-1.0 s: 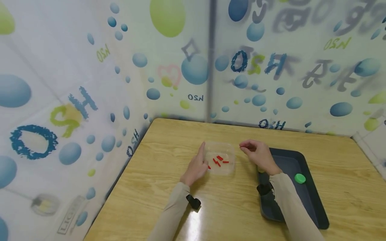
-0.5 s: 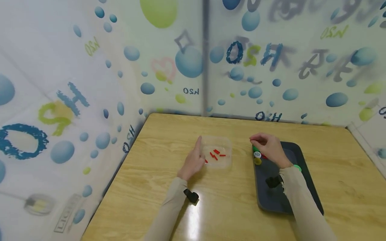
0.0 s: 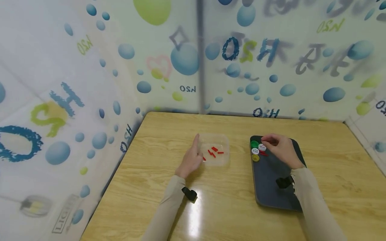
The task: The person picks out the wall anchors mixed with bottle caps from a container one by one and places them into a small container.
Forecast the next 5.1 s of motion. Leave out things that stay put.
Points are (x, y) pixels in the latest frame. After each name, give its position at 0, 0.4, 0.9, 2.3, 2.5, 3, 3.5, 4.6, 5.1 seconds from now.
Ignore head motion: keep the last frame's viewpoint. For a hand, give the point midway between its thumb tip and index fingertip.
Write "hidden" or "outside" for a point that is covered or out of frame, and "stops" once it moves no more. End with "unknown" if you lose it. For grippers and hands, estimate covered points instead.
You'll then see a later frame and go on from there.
red wall anchor: (263, 153) (263, 153) (263, 153) (264, 150) (265, 149) (261, 141) (249, 139) (227, 137) (220, 138)
right hand: (260, 141) (264, 145) (264, 151) (265, 150) (265, 148) (260, 142) (249, 138) (227, 136) (219, 138)

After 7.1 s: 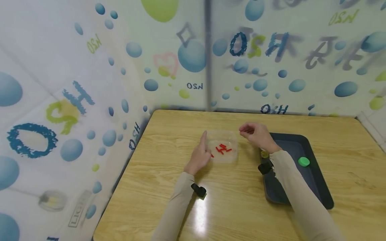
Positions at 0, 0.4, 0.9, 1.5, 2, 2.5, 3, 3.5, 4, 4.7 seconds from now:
red wall anchor: (271, 148) (271, 148) (271, 148) (271, 148) (271, 148) (271, 147) (271, 147) (270, 140) (260, 136) (245, 133)
right hand: (237, 132) (247, 132) (257, 134) (266, 141) (268, 146) (269, 147) (270, 146) (267, 140) (259, 136) (243, 132)

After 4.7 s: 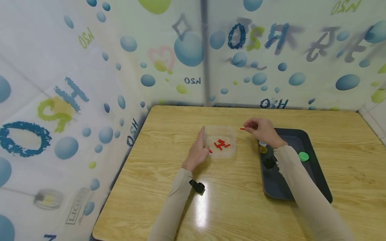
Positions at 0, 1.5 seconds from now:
red wall anchor: (243, 129) (215, 134)
right hand: (242, 128) (214, 133)

